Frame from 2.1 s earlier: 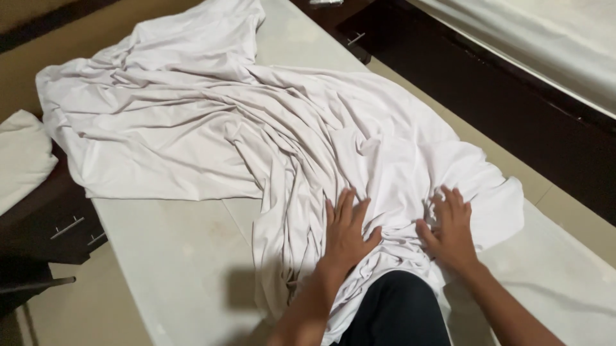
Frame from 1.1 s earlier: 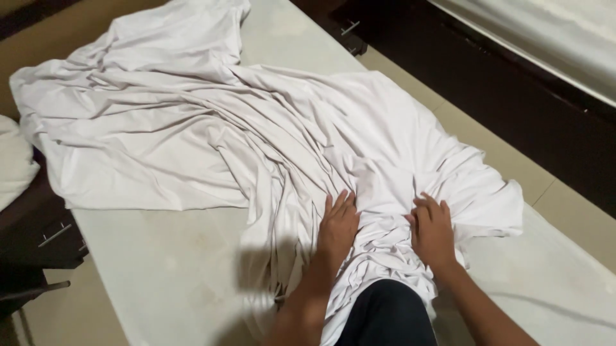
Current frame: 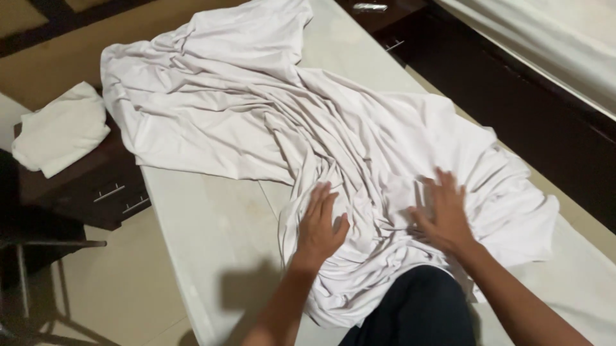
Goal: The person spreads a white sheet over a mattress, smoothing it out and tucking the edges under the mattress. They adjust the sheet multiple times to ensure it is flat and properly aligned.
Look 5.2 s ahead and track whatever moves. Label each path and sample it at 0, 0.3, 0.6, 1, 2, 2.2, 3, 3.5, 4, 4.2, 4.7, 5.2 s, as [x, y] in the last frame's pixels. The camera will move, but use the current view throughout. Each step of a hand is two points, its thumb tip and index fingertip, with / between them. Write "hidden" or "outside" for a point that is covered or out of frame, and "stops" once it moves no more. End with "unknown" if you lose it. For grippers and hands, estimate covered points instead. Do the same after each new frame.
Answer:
white flat bed sheet: [332, 144] [332, 150] [329, 146] [334, 146] [334, 146] [334, 146] [340, 179] [348, 183] [346, 195] [348, 207] [343, 230] [334, 225]
left hand: [344, 215]/[335, 193] [304, 210]/[281, 183] [265, 214]/[243, 192] [242, 213]/[225, 188] [239, 226]/[223, 202] [250, 243]/[232, 222] [297, 297]/[282, 265] [314, 330]/[313, 296] outside outside outside outside/[260, 345]
right hand: [411, 210]/[427, 176] [324, 214]/[333, 172] [284, 225]/[295, 182] [288, 212]/[290, 176] [290, 206]/[289, 178] [289, 205]/[288, 180] [328, 294]/[330, 258] outside/[372, 320] outside/[354, 342] outside outside outside/[320, 311]

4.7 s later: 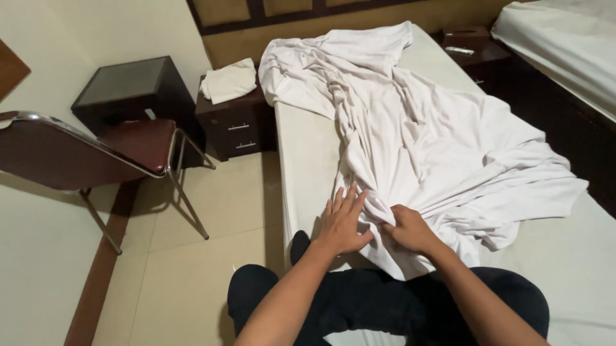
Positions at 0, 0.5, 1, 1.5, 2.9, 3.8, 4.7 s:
white flat bed sheet: [409, 139] [404, 136] [398, 126] [398, 126] [398, 126] [414, 168] [422, 210]
left hand: [369, 233]/[364, 190] [350, 214]/[338, 187] [351, 211]/[337, 184] [356, 193]/[344, 165] [360, 194]/[351, 167] [373, 227]/[350, 201] [382, 293]/[382, 255]
right hand: [383, 227]/[384, 216] [368, 216]/[380, 187] [357, 213]/[371, 182] [366, 195]/[382, 169] [370, 196]/[384, 172] [402, 233]/[397, 211] [399, 290]/[412, 258]

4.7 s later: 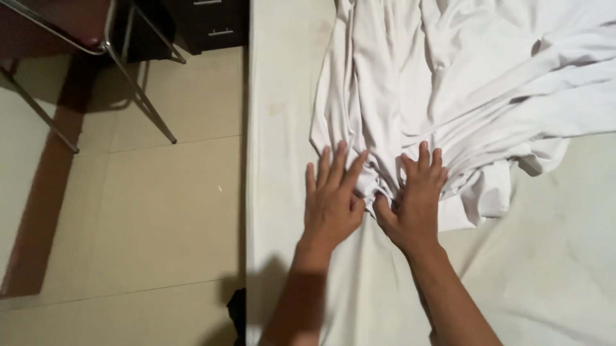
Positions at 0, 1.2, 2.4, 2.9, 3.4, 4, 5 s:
white flat bed sheet: [433, 77] [436, 102] [431, 164] [431, 232] [408, 305] [402, 307] [428, 294]
left hand: [357, 199]/[364, 150] [372, 195]/[382, 156] [343, 273]/[389, 250] [330, 323]/[380, 315] outside outside outside
right hand: [380, 196]/[404, 156] [416, 208]/[428, 183] [416, 290]/[423, 267] outside/[419, 328] outside outside outside

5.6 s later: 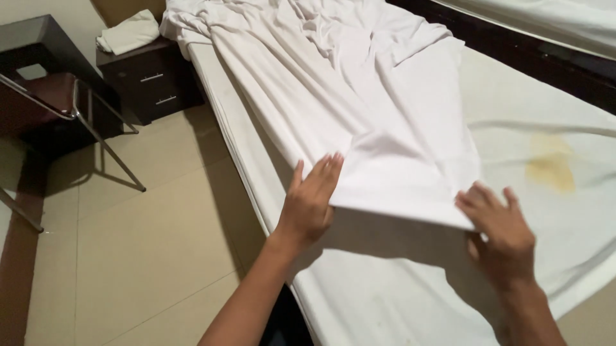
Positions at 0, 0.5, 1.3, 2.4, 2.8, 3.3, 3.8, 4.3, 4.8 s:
white flat bed sheet: [351, 91] [351, 102] [359, 102] [363, 132] [364, 133] [366, 141] [359, 138] [358, 132] [361, 132]
left hand: [318, 200]/[339, 155] [342, 235]/[348, 212] [356, 216]/[358, 210] [369, 277]/[365, 258] [347, 242]/[349, 228] [326, 245]/[324, 244] [319, 245]/[325, 238] [374, 282]/[368, 258] [389, 286]/[395, 268]
right hand: [478, 220]/[461, 200] [434, 239]/[439, 224] [425, 243]/[430, 218] [453, 274]/[458, 244] [475, 257]/[471, 249] [513, 240]/[521, 232] [406, 267]/[415, 248] [389, 286]/[388, 271] [427, 285]/[442, 284]

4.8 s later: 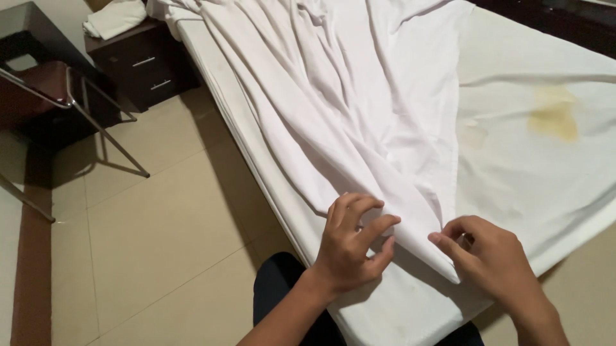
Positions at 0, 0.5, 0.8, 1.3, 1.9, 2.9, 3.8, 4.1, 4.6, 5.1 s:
white flat bed sheet: [356, 91] [337, 107] [328, 99] [331, 74] outside hidden hidden hidden hidden hidden
left hand: [390, 240]/[394, 221] [436, 290]/[401, 239] [399, 250]/[382, 241] [358, 220]/[343, 210] [261, 88]/[251, 76] unknown
right hand: [428, 239]/[442, 238] [431, 235]/[439, 228] [417, 238]/[416, 224] [422, 177]/[414, 164] [433, 85]/[433, 76] outside outside outside outside outside

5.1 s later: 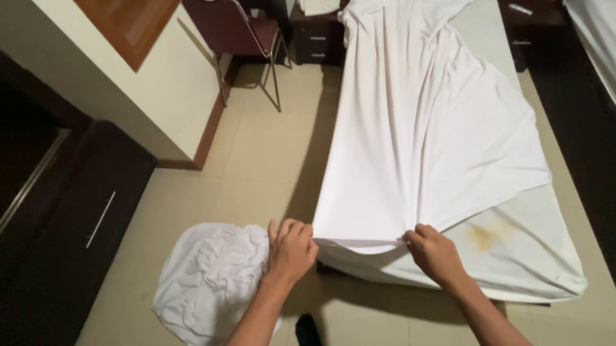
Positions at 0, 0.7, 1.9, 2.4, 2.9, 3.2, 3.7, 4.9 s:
white flat bed sheet: [424, 120] [420, 167] [398, 211] [401, 210] [401, 210] [401, 210] [401, 210] [425, 201]
left hand: [309, 240]/[309, 235] [318, 256]/[317, 250] [362, 245]/[358, 224] [361, 246]/[358, 225] [360, 246]/[357, 226] [361, 247]/[359, 226] [361, 246]/[358, 227] [425, 245]/[424, 228]
right hand: [409, 242]/[408, 238] [395, 261]/[393, 256] [373, 245]/[377, 224] [372, 245]/[375, 225] [372, 245]/[375, 225] [372, 246]/[376, 226] [373, 247]/[376, 227] [439, 229]/[435, 216]

